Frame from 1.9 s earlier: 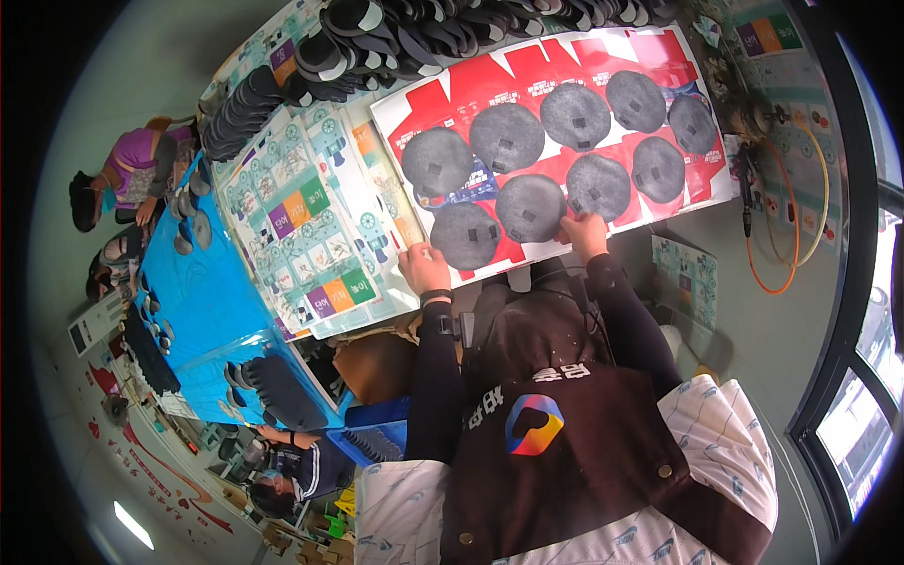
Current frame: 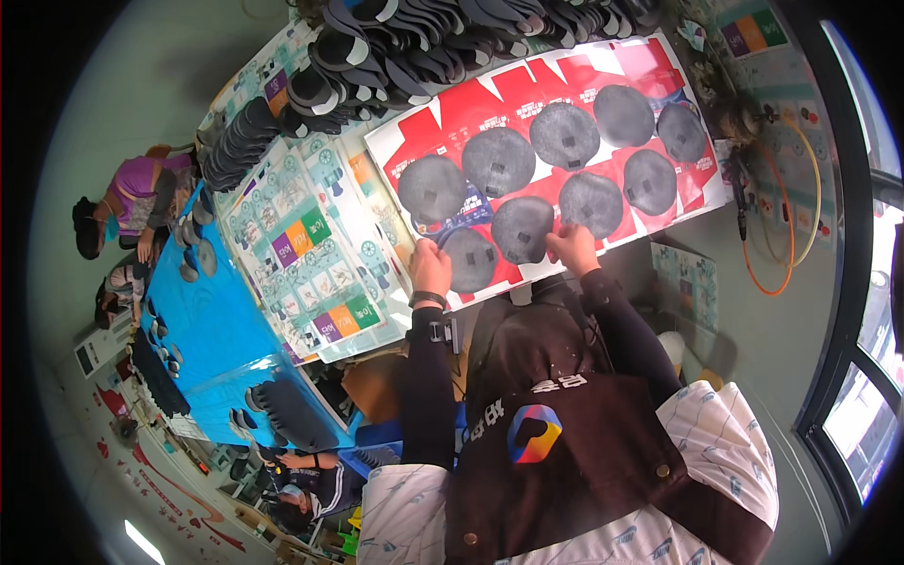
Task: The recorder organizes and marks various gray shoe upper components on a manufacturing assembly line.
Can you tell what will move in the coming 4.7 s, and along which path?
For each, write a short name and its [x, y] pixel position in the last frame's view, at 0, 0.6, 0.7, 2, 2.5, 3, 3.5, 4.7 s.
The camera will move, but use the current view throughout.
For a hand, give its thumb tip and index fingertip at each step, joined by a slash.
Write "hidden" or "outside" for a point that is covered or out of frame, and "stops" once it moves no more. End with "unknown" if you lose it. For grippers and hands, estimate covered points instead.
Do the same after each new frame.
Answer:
gray round fabric piece: [466, 261] [375, 248] [339, 260] [252, 233] stops
gray round fabric piece: [524, 229] [511, 218] [467, 217] [288, 193] stops
left hand: [443, 253]/[435, 246] [352, 266]/[347, 263] [309, 272]/[304, 266] [255, 269]/[253, 272] [391, 215]/[385, 208] [404, 176]/[401, 177] [394, 173]/[387, 169] [422, 181]/[415, 182]
right hand: [552, 239]/[558, 248] [529, 211]/[524, 210] [464, 216]/[463, 214] [298, 213]/[295, 201] [522, 163]/[527, 162] [520, 126]/[520, 126] [508, 129]/[511, 126] [513, 135]/[519, 131]

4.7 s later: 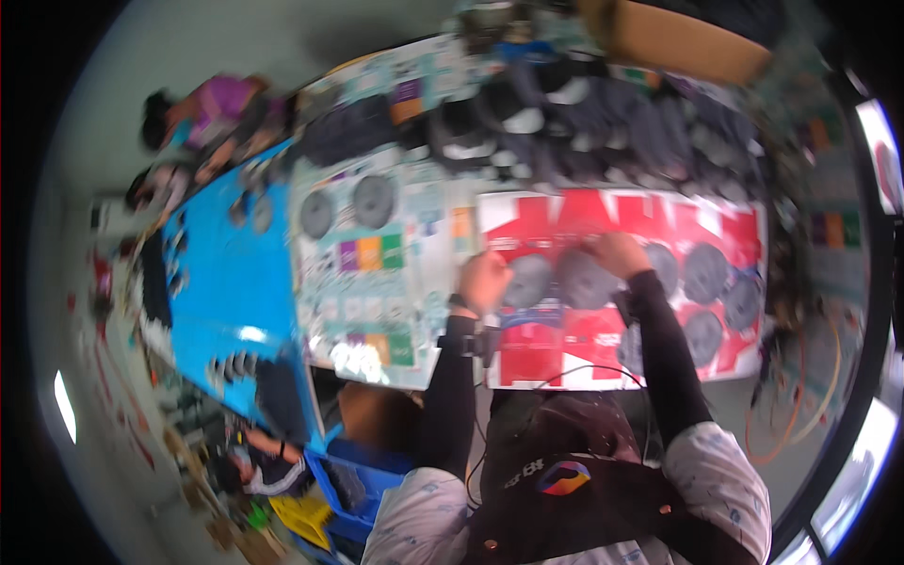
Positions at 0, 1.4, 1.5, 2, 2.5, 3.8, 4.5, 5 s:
gray round fabric piece: [524, 281] [314, 281] stops
gray round fabric piece: [586, 275] [370, 270] [381, 262] [373, 265] stops
gray round fabric piece: [634, 349] [634, 349] [634, 349] [634, 349] [634, 349] [634, 349] [641, 344] [657, 355]
left hand: [506, 264]/[499, 261] [311, 311]/[306, 304] [325, 320]/[322, 315] [467, 341]/[462, 328] [633, 324]/[635, 307] [632, 324]/[632, 316] [631, 322]/[629, 318] [644, 332]/[640, 328]
right hand: [600, 252]/[606, 249] [398, 265]/[401, 250] [403, 261]/[405, 251] [518, 353]/[521, 338] [718, 343]/[717, 338] [711, 325]/[714, 318] [705, 314]/[711, 304] [704, 322]/[703, 313]

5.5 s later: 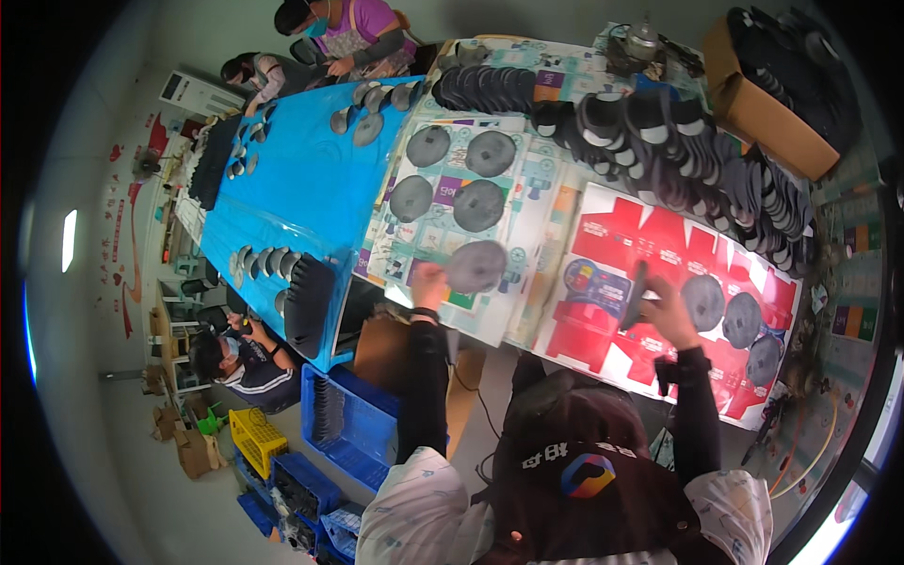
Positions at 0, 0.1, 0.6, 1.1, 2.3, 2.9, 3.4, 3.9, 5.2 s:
gray round fabric piece: [476, 267] [433, 269] [399, 251] [398, 249] stops
gray round fabric piece: [634, 295] [561, 285] [462, 262] stops
left hand: [448, 272]/[443, 266] [410, 264]/[405, 259] [379, 259]/[379, 259] [385, 266]/[378, 258] [547, 278]/[540, 262] [680, 282]/[680, 272] [687, 282]/[686, 272] [672, 290]/[672, 279] [695, 281]/[694, 277]
right hand: [644, 304]/[644, 290] [576, 285]/[576, 269] [487, 266]/[489, 248] [482, 270]/[483, 260] [746, 421]/[749, 418] [751, 314]/[756, 304] stops

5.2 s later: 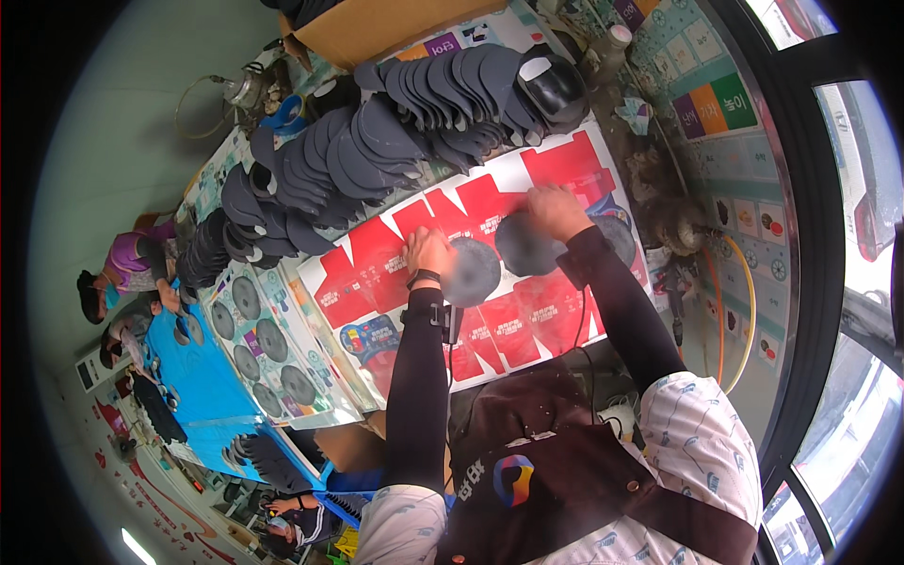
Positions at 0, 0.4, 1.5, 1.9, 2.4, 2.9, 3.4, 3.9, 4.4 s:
gray round fabric piece: [222, 321] [222, 321] [222, 321] [222, 321] [222, 321] [222, 321] [195, 424] [208, 520] [208, 520]
gray round fabric piece: [246, 297] [246, 297] [246, 297] [246, 297] [246, 297] [246, 297] [180, 400] [202, 525] [202, 525]
gray round fabric piece: [246, 362] [246, 362] [246, 362] [246, 362] [246, 362] [246, 362] [225, 419] [204, 485] [204, 485]
gray round fabric piece: [271, 339] [271, 339] [271, 339] [271, 339] [271, 339] [271, 339] [211, 377] [186, 461] [186, 461]
gray round fabric piece: [267, 400] [267, 400] [267, 400] [267, 400] [267, 400] [267, 400] [253, 434] [211, 491] [211, 491]
gray round fabric piece: [298, 384] [298, 384] [298, 384] [298, 384] [298, 384] [298, 384] [234, 402] [198, 490] [198, 490]
gray round fabric piece: [468, 271] [477, 272] [273, 384] [275, 372] [277, 371] [277, 371] [238, 398] [196, 466] [196, 466]
gray round fabric piece: [528, 243] [528, 248] [232, 358] [243, 342] [237, 350] [237, 350] [206, 402] [195, 480] [195, 480]
gray round fabric piece: [610, 243] [610, 243] [610, 243] [610, 243] [610, 243] [610, 243] [610, 243] [610, 243] [584, 247]
printed cardboard sheet with train pattern: [264, 353] [264, 353] [264, 353] [264, 353] [264, 353] [252, 378] [226, 398] [196, 471] [196, 471]
left hand: [445, 247]/[442, 245] [468, 264]/[459, 262] [270, 396]/[263, 396] [275, 387]/[272, 385] [292, 406]/[285, 408] [299, 407]/[300, 403] [288, 402]/[288, 397] [272, 380]/[274, 365] [368, 443]/[370, 430]
right hand: [533, 213]/[535, 203] [540, 228]/[542, 222] [239, 333]/[236, 325] [252, 327]/[249, 324] [248, 346]/[242, 341] [292, 348]/[290, 344] [405, 354]/[410, 349] [587, 337]/[592, 330] [592, 235]/[589, 211]

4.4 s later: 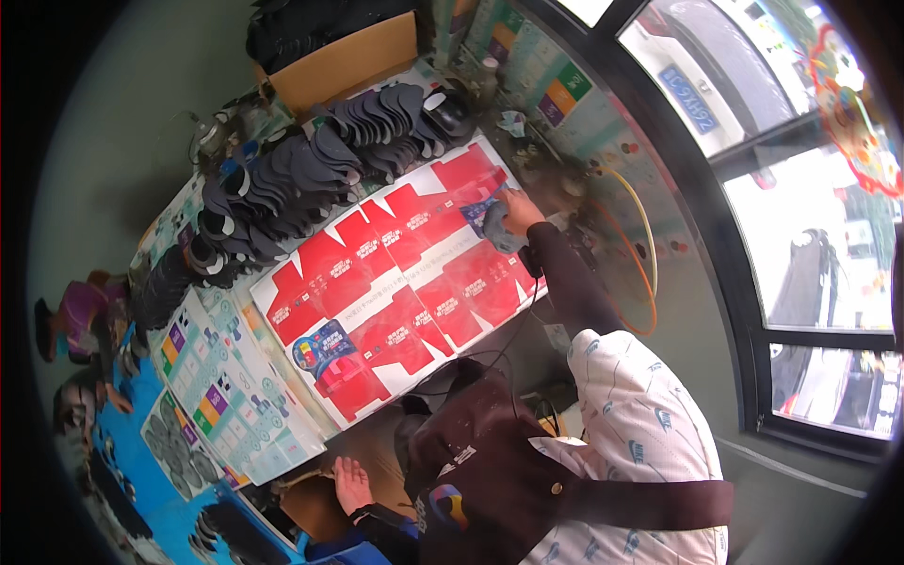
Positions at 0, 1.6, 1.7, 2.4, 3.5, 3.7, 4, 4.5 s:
gray round fabric piece: [501, 226] [266, 555] [270, 546] [248, 544] [247, 549] stops
left hand: [336, 469]/[336, 457] [275, 549]/[274, 546] [276, 555]/[275, 552] [262, 556]/[262, 558] [266, 563]/[268, 561] [269, 561]/[270, 557] [268, 560]/[268, 557] outside
right hand: [506, 216]/[499, 197] [247, 532]/[247, 527] [246, 535]/[247, 529] [249, 497]/[248, 491] [258, 502]/[258, 494] [258, 503]/[259, 496] [258, 506]/[260, 499] [264, 495]/[264, 487]

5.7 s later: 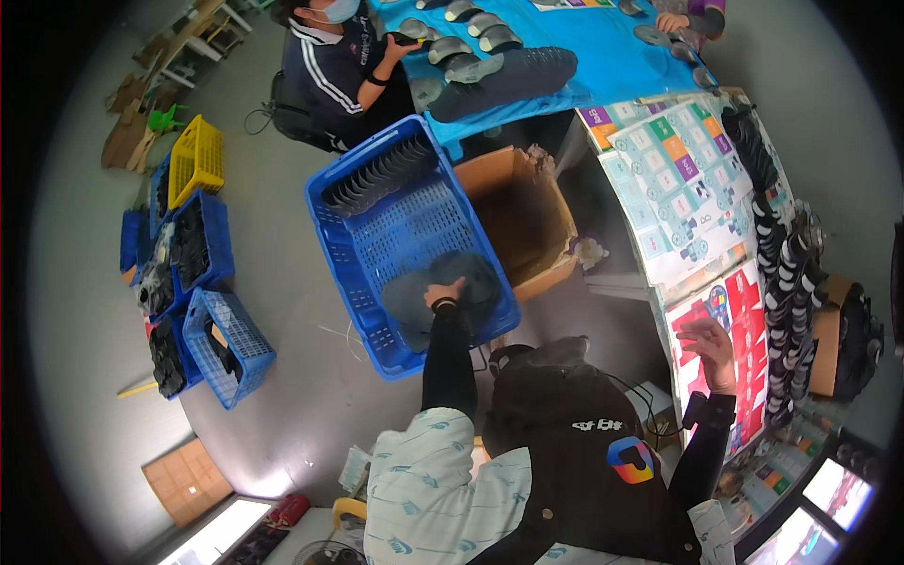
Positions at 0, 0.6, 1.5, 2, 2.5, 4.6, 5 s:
stack of dark gray fabric pieces: [460, 287] [474, 279] [673, 330] [694, 318] [653, 299] [649, 351] [647, 353]
dark gray round piece with black tabs: hidden hidden hidden [690, 320] [670, 316] [702, 327] [702, 327]
left hand: [463, 281]/[435, 290] [473, 267]/[455, 262] [647, 316]/[648, 304] [677, 296]/[669, 291] [643, 286]/[634, 278] [636, 334]/[627, 322] [637, 338]/[626, 322]
right hand: [701, 337]/[694, 321] [672, 365]/[668, 351] [686, 322]/[693, 311] [717, 340]/[719, 339] [695, 331]/[691, 330] [716, 374]/[714, 366] [703, 373]/[708, 366]

